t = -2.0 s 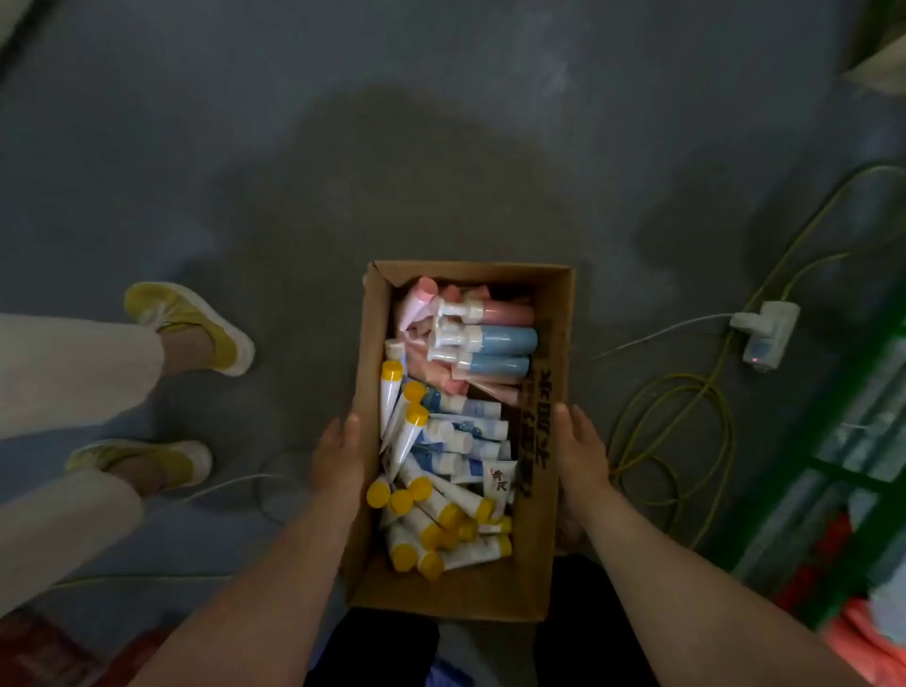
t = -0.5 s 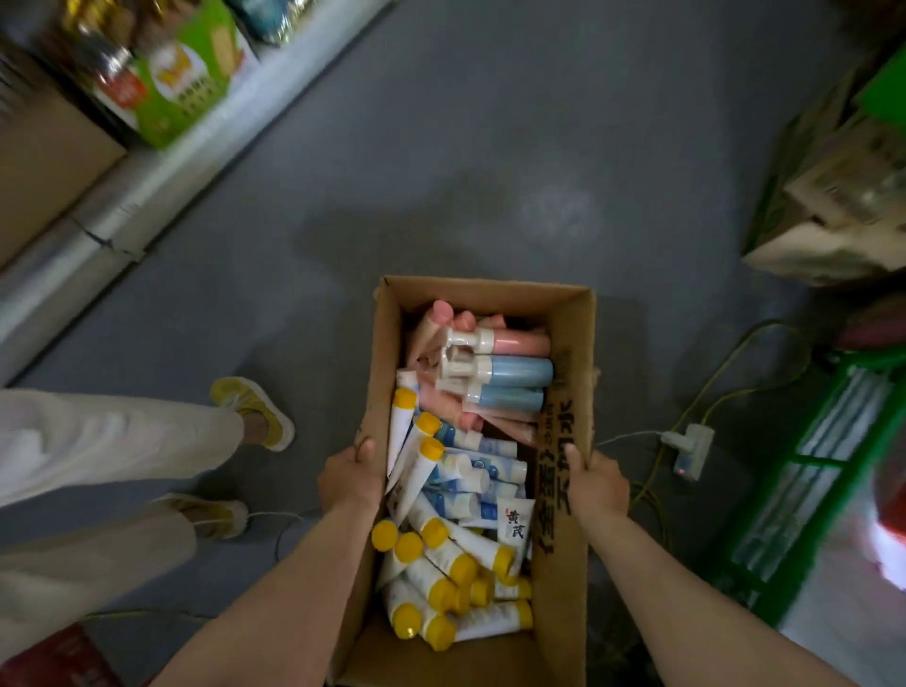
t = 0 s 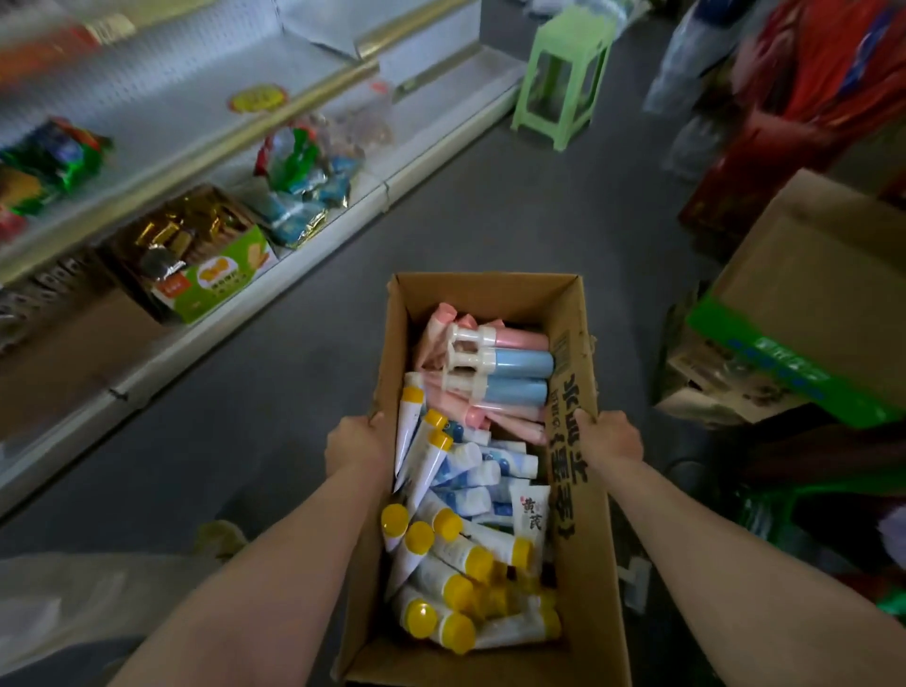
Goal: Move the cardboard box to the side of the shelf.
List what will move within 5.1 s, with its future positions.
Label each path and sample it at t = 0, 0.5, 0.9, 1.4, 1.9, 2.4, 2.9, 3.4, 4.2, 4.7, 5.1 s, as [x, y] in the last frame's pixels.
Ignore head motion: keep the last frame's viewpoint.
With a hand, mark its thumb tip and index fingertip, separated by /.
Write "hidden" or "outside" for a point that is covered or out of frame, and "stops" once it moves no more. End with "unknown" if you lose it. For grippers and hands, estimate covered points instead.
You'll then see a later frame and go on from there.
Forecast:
open cardboard box: [486, 479] [478, 312] [494, 249] [512, 170] [516, 107] [544, 63] [562, 23] [573, 7] [579, 21] [579, 28] [582, 14]
left hand: [377, 415]/[375, 441] [385, 225]/[379, 253] [412, 147]/[402, 171] [438, 80]/[431, 101] [462, 13]/[452, 32] outside/[486, 0] outside outside outside outside outside
right hand: [581, 407]/[586, 432] [569, 244]/[574, 271] [572, 167]/[578, 190] [577, 88]/[582, 111] [579, 41]/[580, 61] outside/[604, 8] outside outside outside outside outside

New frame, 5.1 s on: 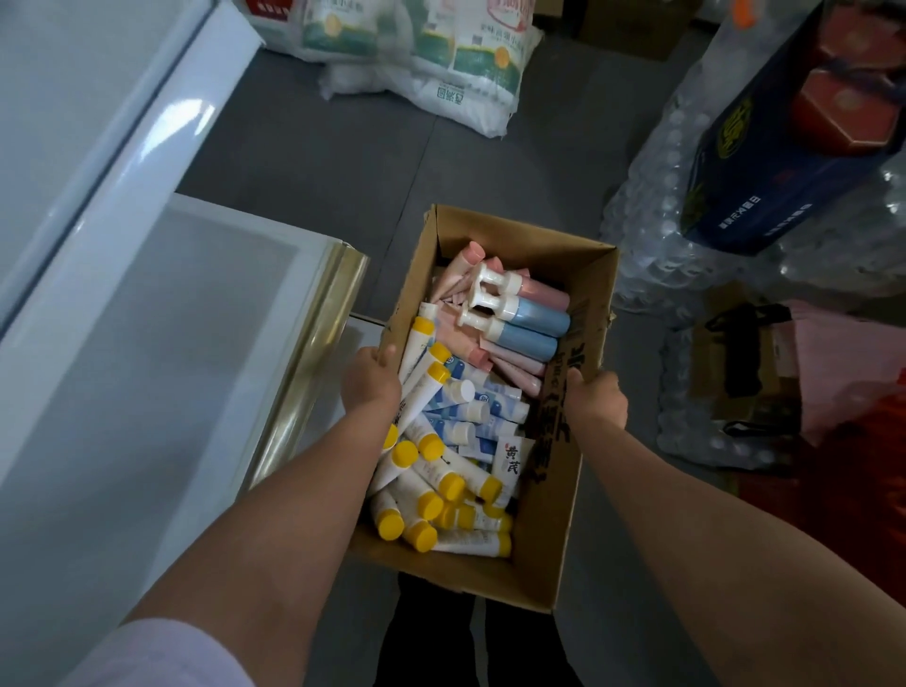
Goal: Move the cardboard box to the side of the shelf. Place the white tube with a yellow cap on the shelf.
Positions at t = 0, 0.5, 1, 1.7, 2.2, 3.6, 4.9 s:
white tube with yellow cap: [391, 467] [391, 467] [391, 467] [397, 453] [412, 437] hidden hidden
white tube with yellow cap: [423, 436] [423, 436] [423, 436] [446, 444] [477, 366] hidden hidden
left hand: [388, 343]/[385, 361] [365, 424]/[371, 435] [382, 415]/[401, 442] [374, 428]/[395, 446] [451, 468]/[434, 452] unknown
right hand: [577, 371]/[595, 385] [475, 390]/[476, 414] [436, 412]/[452, 431] [424, 433]/[457, 435] [476, 448]/[476, 443] unknown

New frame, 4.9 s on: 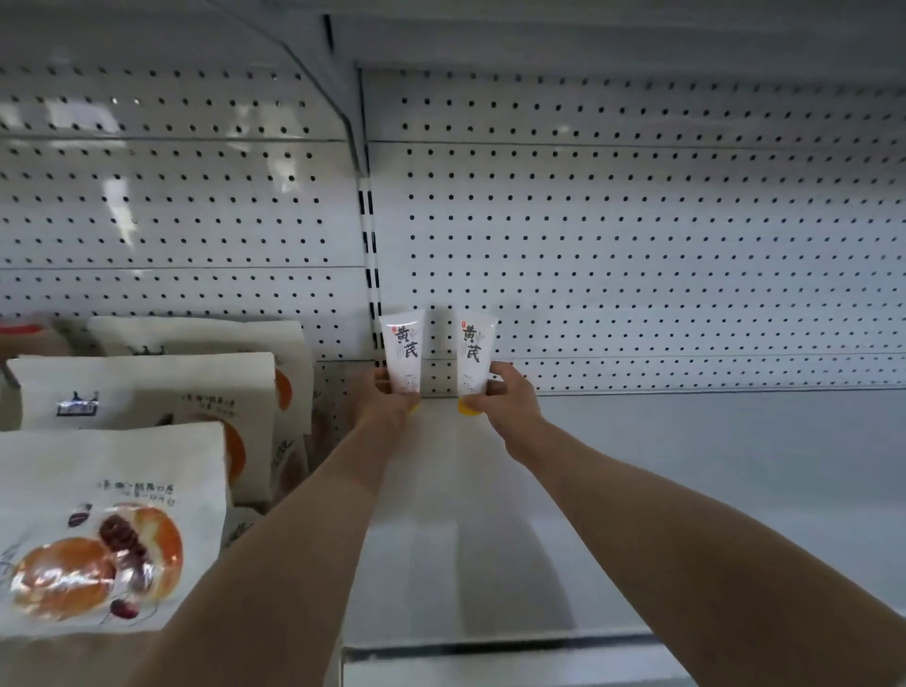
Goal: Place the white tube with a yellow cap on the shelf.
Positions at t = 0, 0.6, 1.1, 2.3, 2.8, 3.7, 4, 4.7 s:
left hand: [418, 397]/[396, 378] [424, 397]/[407, 376] [426, 400]/[407, 377] [425, 401]/[407, 383] [438, 401]/[395, 388] outside outside outside
right hand: [468, 406]/[476, 372] [460, 402]/[469, 371] [459, 401]/[471, 373] [457, 399]/[472, 375] [491, 401]/[517, 375] outside outside outside

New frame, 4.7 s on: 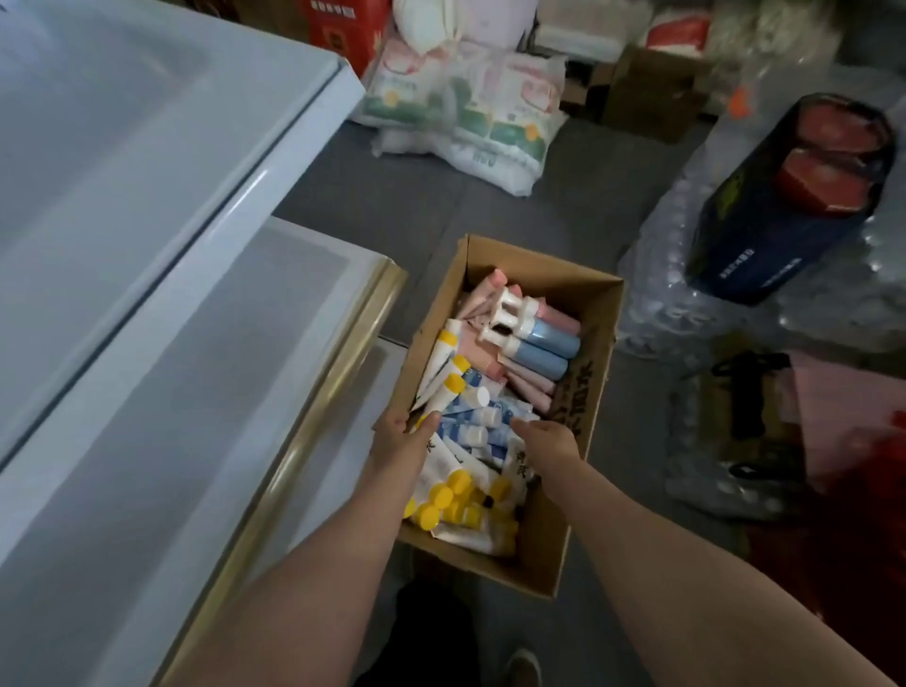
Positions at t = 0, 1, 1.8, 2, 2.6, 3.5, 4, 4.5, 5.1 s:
white tube with yellow cap: hidden [433, 431] [452, 431] [447, 442] outside hidden hidden hidden hidden
white tube with yellow cap: [518, 467] [503, 458] [526, 426] [537, 434] [498, 513] hidden hidden hidden hidden
left hand: [439, 409]/[418, 414] [418, 417]/[422, 438] [474, 446]/[443, 442] [470, 451]/[446, 443] [296, 607]/[315, 572] unknown
right hand: [508, 419]/[522, 433] [493, 446]/[507, 458] [519, 415]/[523, 431] [537, 411]/[528, 427] [436, 530]/[457, 477] unknown

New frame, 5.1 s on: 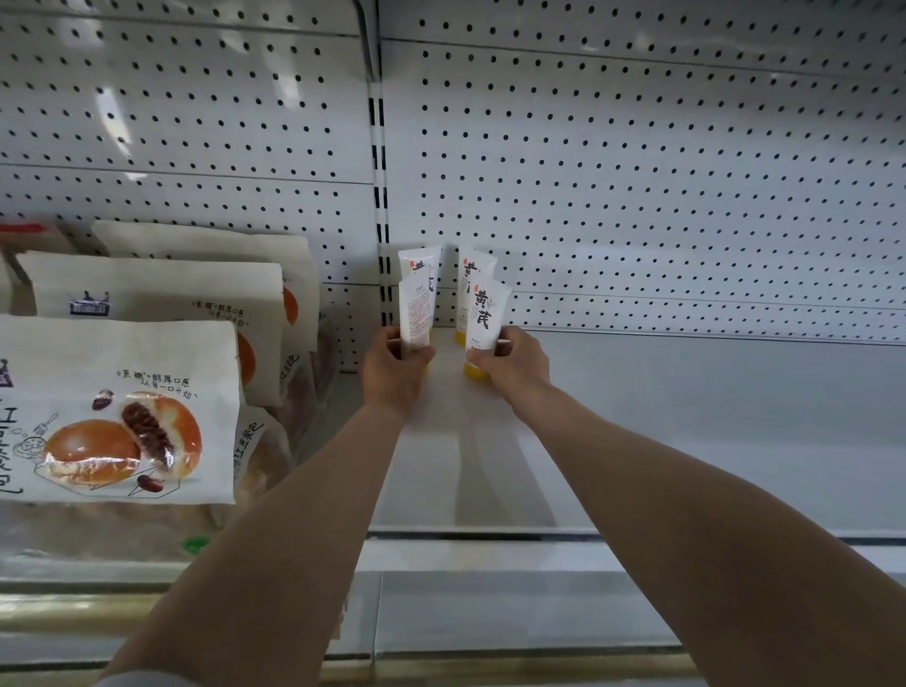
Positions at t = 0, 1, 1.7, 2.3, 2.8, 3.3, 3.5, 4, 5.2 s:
left hand: [429, 350]/[413, 334] [431, 349]/[386, 345] [847, 448]/[755, 421] outside outside outside outside outside outside
right hand: [470, 350]/[486, 335] [489, 352]/[521, 336] outside outside outside outside outside outside outside

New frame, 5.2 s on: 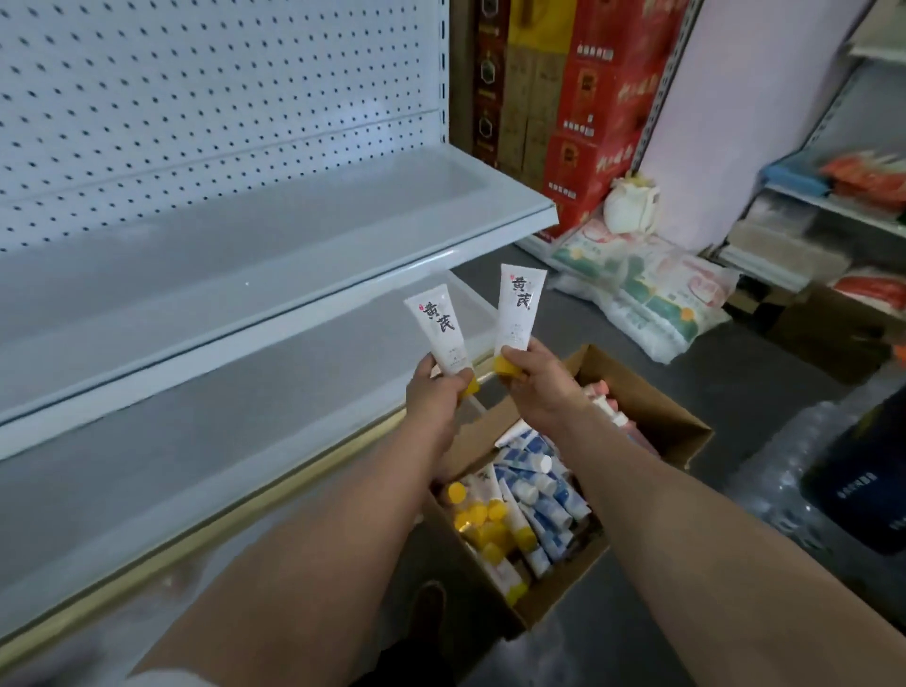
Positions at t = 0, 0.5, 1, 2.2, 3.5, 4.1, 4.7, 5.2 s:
white tube with yellow cap: [443, 336] [116, 271] outside outside outside hidden hidden hidden
white tube with yellow cap: [518, 317] [278, 252] outside outside outside hidden hidden hidden
left hand: [472, 373]/[447, 351] [199, 307]/[171, 284] outside outside outside [470, 365]/[448, 355] [504, 467]/[484, 474] [507, 482]/[477, 479]
right hand: [500, 355]/[495, 331] [279, 317]/[295, 272] outside outside [34, 287]/[93, 253] [526, 380]/[552, 385] [521, 493]/[531, 510] [515, 504]/[525, 533]

